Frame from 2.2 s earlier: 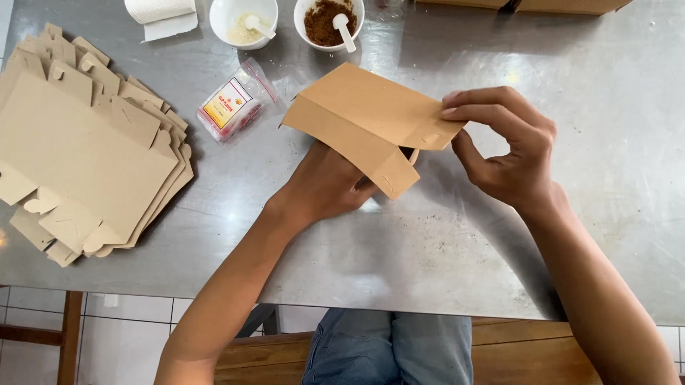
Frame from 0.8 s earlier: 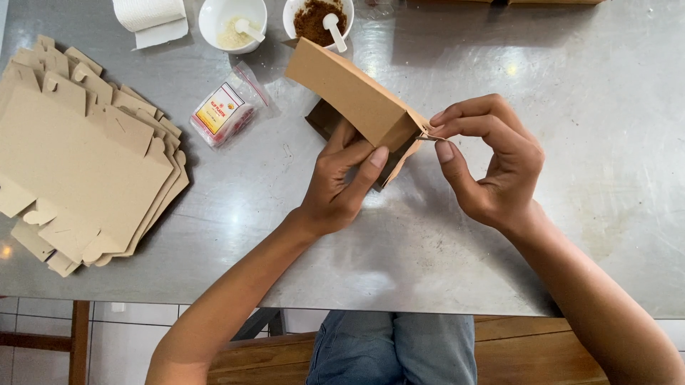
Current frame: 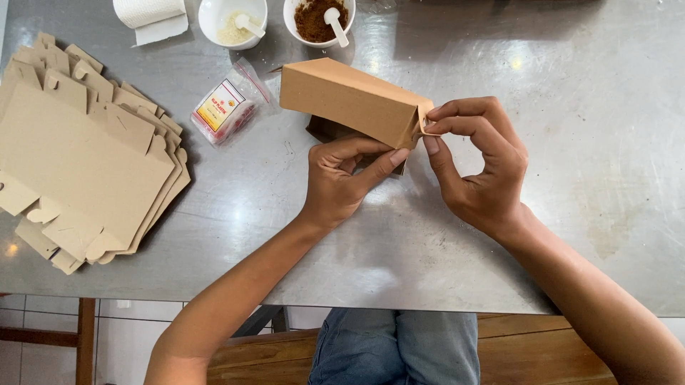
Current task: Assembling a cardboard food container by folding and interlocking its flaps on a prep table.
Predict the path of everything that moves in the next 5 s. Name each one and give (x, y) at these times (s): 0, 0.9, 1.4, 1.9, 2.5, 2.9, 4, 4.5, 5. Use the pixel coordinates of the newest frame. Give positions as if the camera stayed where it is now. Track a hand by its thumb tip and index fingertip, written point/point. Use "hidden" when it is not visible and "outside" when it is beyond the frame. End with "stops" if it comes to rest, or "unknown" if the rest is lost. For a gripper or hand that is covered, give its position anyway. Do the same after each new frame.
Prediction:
right hand: (430, 132)/(432, 130) (413, 144)/(428, 131) (430, 138)/(439, 138) (417, 148)/(425, 143) (413, 145)/(420, 145) (418, 149)/(415, 146) (398, 154)/(426, 130) stops

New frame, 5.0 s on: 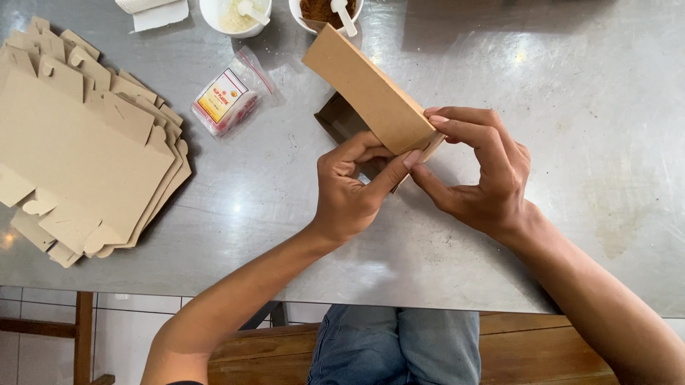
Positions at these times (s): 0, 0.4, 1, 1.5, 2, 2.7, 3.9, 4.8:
brown cardboard food box: (370, 104) (409, 112) (448, 113) (479, 108) (443, 67) (465, 73) (453, 69) (460, 86)
left hand: (415, 161)/(405, 149) (365, 123)/(348, 123) (366, 117)/(347, 85) (383, 127)/(401, 105) (339, 75)/(337, 60) (375, 104)/(375, 90) (368, 106)/(374, 100) (374, 103)/(374, 94)
right hand: (410, 152)/(438, 122) (490, 115)/(503, 66) (465, 163)/(456, 177) (431, 143)/(446, 159) (375, 87)/(389, 97) (393, 101)/(401, 110) (390, 104)/(401, 106) (387, 104)/(397, 102)

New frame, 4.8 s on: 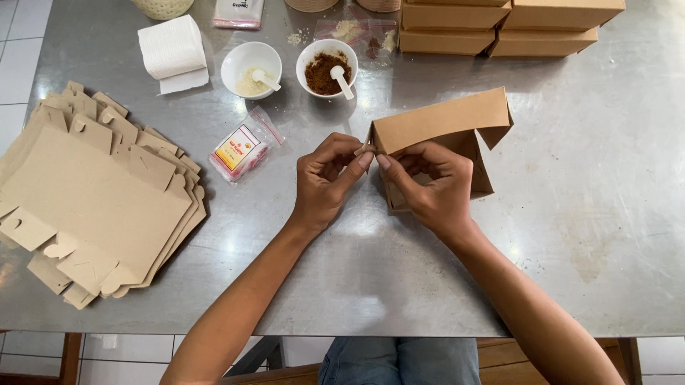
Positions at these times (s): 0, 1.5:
brown cardboard food box: (440, 141) (353, 166)
left hand: (371, 155)/(370, 148) (293, 129)/(299, 110)
right hand: (381, 156)/(389, 154) (388, 179)/(415, 127)

